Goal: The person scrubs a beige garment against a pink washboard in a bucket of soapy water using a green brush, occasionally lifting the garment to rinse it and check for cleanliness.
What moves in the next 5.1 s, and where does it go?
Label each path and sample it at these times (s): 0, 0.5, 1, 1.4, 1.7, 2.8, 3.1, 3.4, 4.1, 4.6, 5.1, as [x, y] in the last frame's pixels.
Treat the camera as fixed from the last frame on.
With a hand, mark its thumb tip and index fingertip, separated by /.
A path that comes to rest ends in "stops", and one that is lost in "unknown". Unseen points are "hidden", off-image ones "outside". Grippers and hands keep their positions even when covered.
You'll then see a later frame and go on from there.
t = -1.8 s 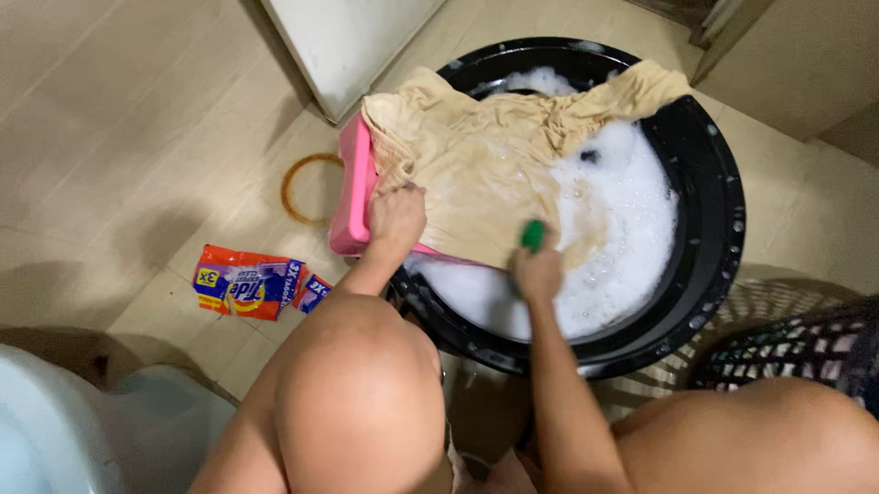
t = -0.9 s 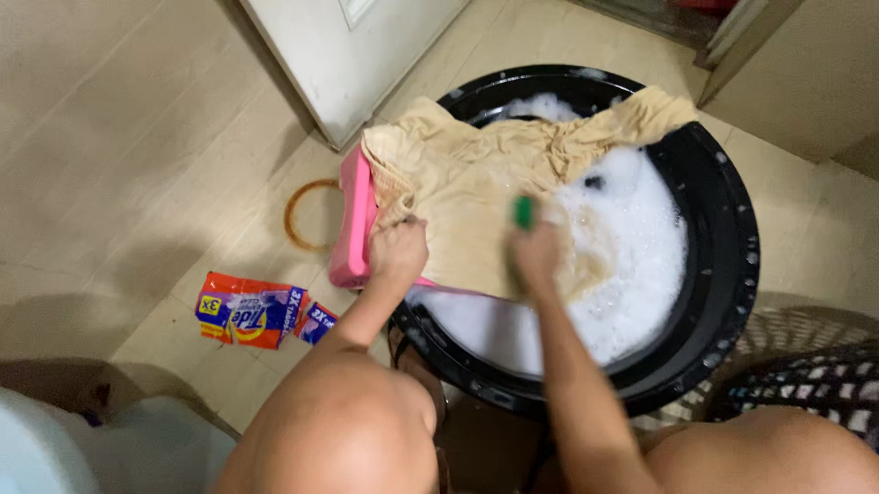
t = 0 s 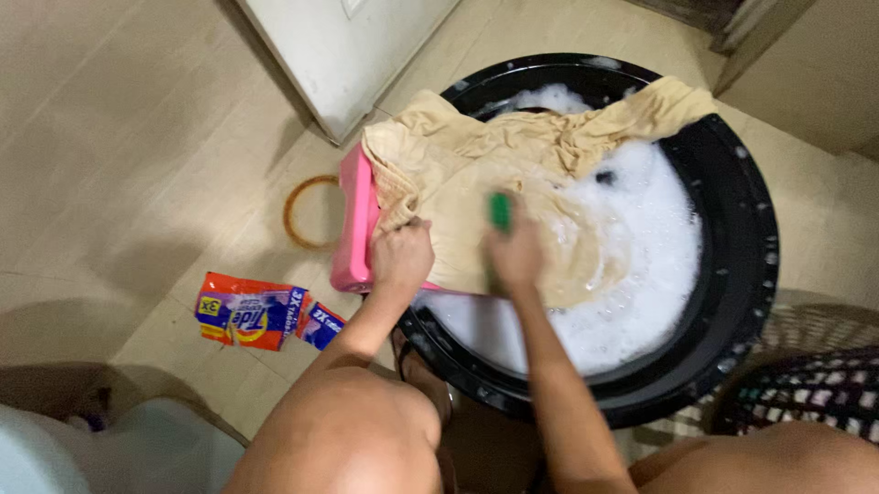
green scrub brush: [500, 220] [531, 318] [566, 353] [634, 340] [619, 311] [467, 288] [588, 289] [536, 214] [486, 178] [459, 243] [466, 323]
beige garment: [483, 181] [499, 185] [495, 194] [502, 196] [497, 195] [506, 192] [500, 193] [491, 184] [507, 176] [505, 188] [505, 192]
right hand: [493, 233]/[507, 192] [522, 282]/[545, 243] [541, 296]/[563, 259] [595, 292]/[626, 292] [578, 263]/[603, 264] [466, 271]/[493, 226] [545, 262]/[581, 222] [511, 220]/[532, 188] [476, 201]/[497, 157] [479, 238]/[497, 225] [467, 291]/[491, 248]

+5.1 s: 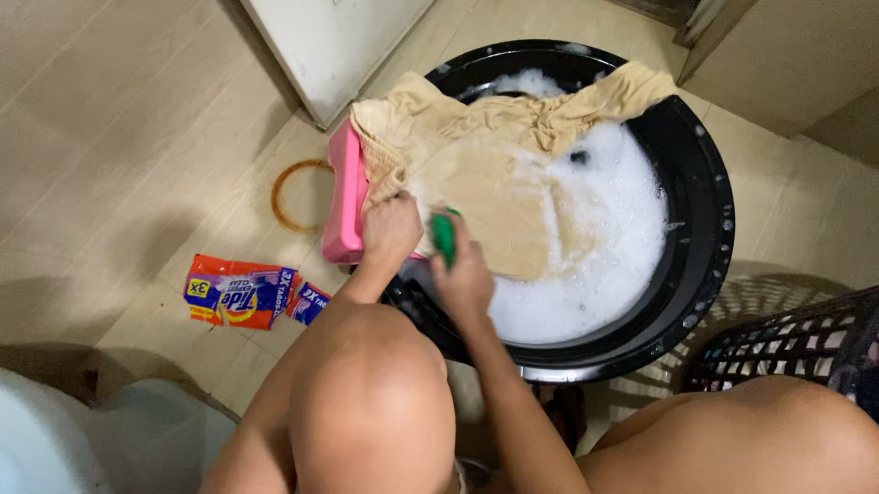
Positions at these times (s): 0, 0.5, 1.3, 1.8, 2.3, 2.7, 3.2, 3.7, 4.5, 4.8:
green scrub brush: [444, 239] [534, 266] [464, 233] [483, 245] [599, 268] [619, 270] stops
beige garment: [481, 167] [478, 165] [457, 153] [456, 162] [451, 175] [448, 177] [458, 166] [473, 147] [451, 180] [453, 180]
left hand: [407, 208]/[399, 204] [506, 177]/[506, 168] [426, 101]/[429, 85] [439, 189]/[437, 174] [441, 239]/[451, 235] [468, 246]/[471, 238] [421, 149]/[436, 139] [356, 117]/[379, 107] [379, 233]/[400, 214] [386, 229]/[402, 210]
right hand: [447, 259]/[469, 219] [543, 256]/[528, 260] [465, 229]/[454, 229] [473, 239]/[472, 244] [587, 273]/[604, 275] [510, 263]/[505, 258] [509, 246]/[528, 230] [569, 192]/[576, 186] [538, 221]/[554, 232] [539, 237]/[550, 249]

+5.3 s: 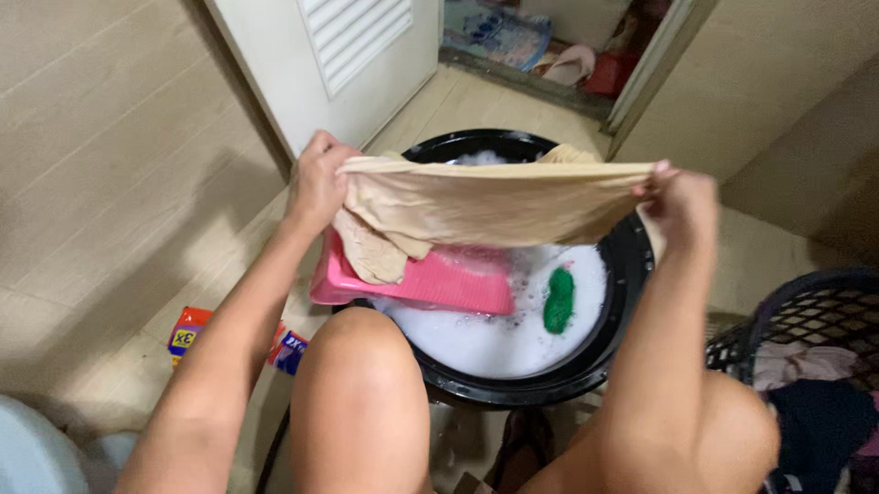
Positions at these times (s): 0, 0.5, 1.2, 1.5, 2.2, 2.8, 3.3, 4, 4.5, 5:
green scrub brush: [558, 299] [558, 299] [548, 313] [547, 310] [480, 234] [489, 240] [464, 240] [464, 242] [538, 299] [446, 211]
beige garment: [481, 203] [500, 213] [465, 218] [461, 215] [446, 204] [440, 207] [437, 207] [435, 208] [446, 213] [450, 192]
left hand: [343, 172]/[360, 156] [358, 169]/[363, 166] [419, 271]/[414, 263] [429, 232]/[380, 221] [398, 206]/[380, 217] stops
right hand: [665, 163]/[654, 176] [693, 153]/[673, 167] [553, 291]/[587, 291] [531, 303]/[570, 307] [473, 245]/[485, 233] [482, 249]/[493, 234] [457, 250]/[466, 235] [458, 246]/[470, 230] [519, 310]/[560, 300] [447, 231]/[455, 198]

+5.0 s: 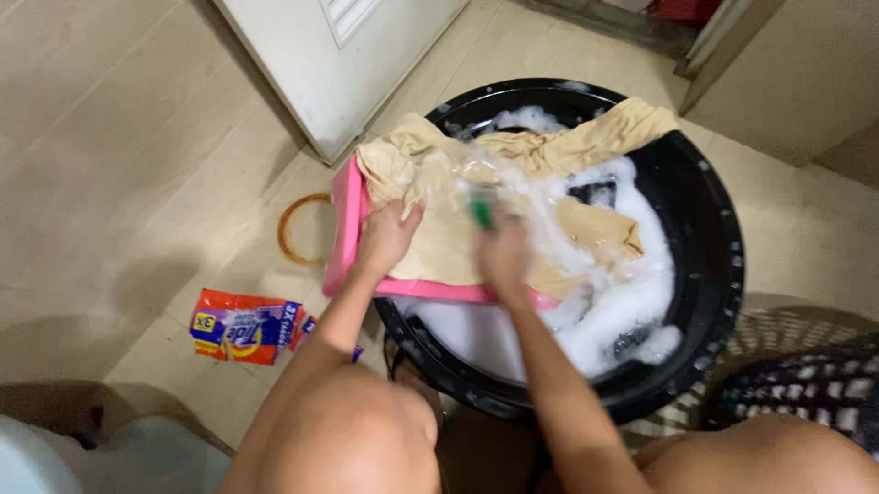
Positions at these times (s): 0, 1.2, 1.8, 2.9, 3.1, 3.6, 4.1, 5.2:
green scrub brush: [482, 215] [458, 205] [473, 252] [550, 243] [450, 242] [484, 239] [501, 241] [614, 302]
beige garment: [488, 189] [490, 199] [489, 205] [480, 208] [486, 207] [478, 203] [457, 209] [472, 212]
left hand: [423, 208]/[405, 219] [424, 210]/[406, 222] [419, 211]/[405, 219] [422, 208]/[407, 218] [419, 206]/[407, 216] [420, 210]/[406, 223] [364, 177]/[347, 187] [427, 214]/[423, 208]
right hand: [482, 236]/[493, 196] [456, 224]/[465, 184] [461, 270]/[485, 235] [523, 246]/[570, 248] [454, 256]/[482, 217] [475, 253]/[500, 215] [494, 256]/[513, 217] [595, 297]/[636, 297]

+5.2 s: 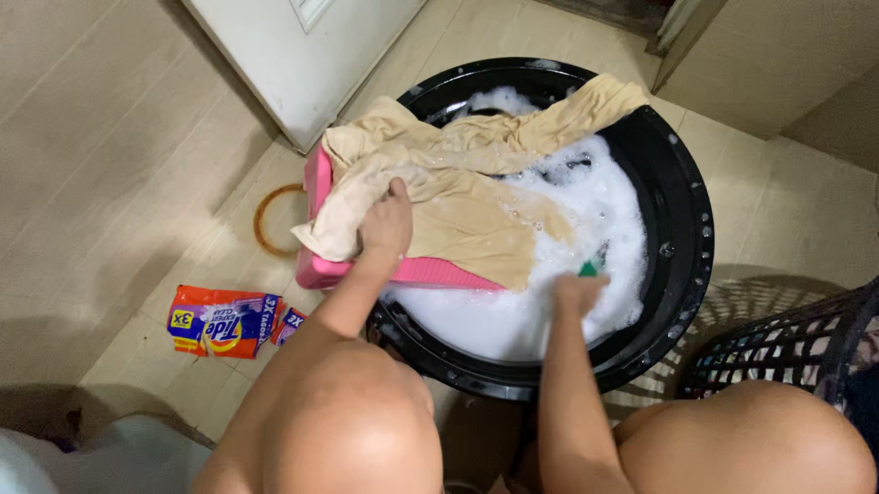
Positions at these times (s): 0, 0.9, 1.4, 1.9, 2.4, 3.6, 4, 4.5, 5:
green scrub brush: [588, 274] [482, 226] [510, 201] [504, 192] [482, 222] [515, 263] [510, 284] [469, 267] [582, 221]
beige garment: [442, 192] [433, 190] [427, 187] [427, 187] [423, 186] [429, 187] [435, 188] [430, 191] [423, 193]
left hand: [397, 197]/[392, 191] [381, 222]/[376, 213] [381, 221]/[379, 215] [381, 223]/[376, 212] [382, 223]/[376, 214] [386, 214]/[381, 204] [451, 192]/[454, 183] [426, 179]/[409, 161] [426, 254]/[419, 238]
right hand: [570, 270]/[608, 268] [472, 242]/[496, 208] [501, 205]/[520, 177] [495, 202]/[513, 171] [468, 233]/[485, 213] [501, 276]/[526, 255] [513, 272]/[521, 273] [463, 260]/[476, 258] [570, 221]/[600, 223]

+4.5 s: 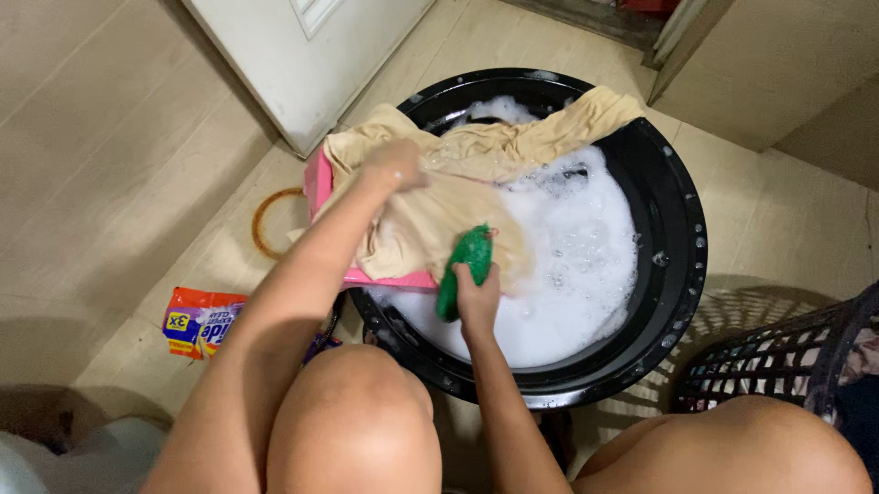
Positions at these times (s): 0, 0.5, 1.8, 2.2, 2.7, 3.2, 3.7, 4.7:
green scrub brush: [466, 270] [577, 228] [427, 230] [476, 218] [450, 193] [423, 187] [423, 218] [474, 258]
beige garment: [429, 195] [422, 197] [421, 186] [421, 185] [419, 182] [411, 183] [415, 180] [423, 188]
left hand: [424, 183]/[408, 165] [424, 256]/[417, 241] [391, 231]/[392, 239] stops
right hand: [460, 264]/[472, 262] [565, 227]/[594, 230] [426, 249]/[442, 212] [469, 232]/[486, 198] [444, 207]/[458, 179] [423, 207]/[434, 170] [424, 239]/[433, 199] [462, 270]/[487, 236]

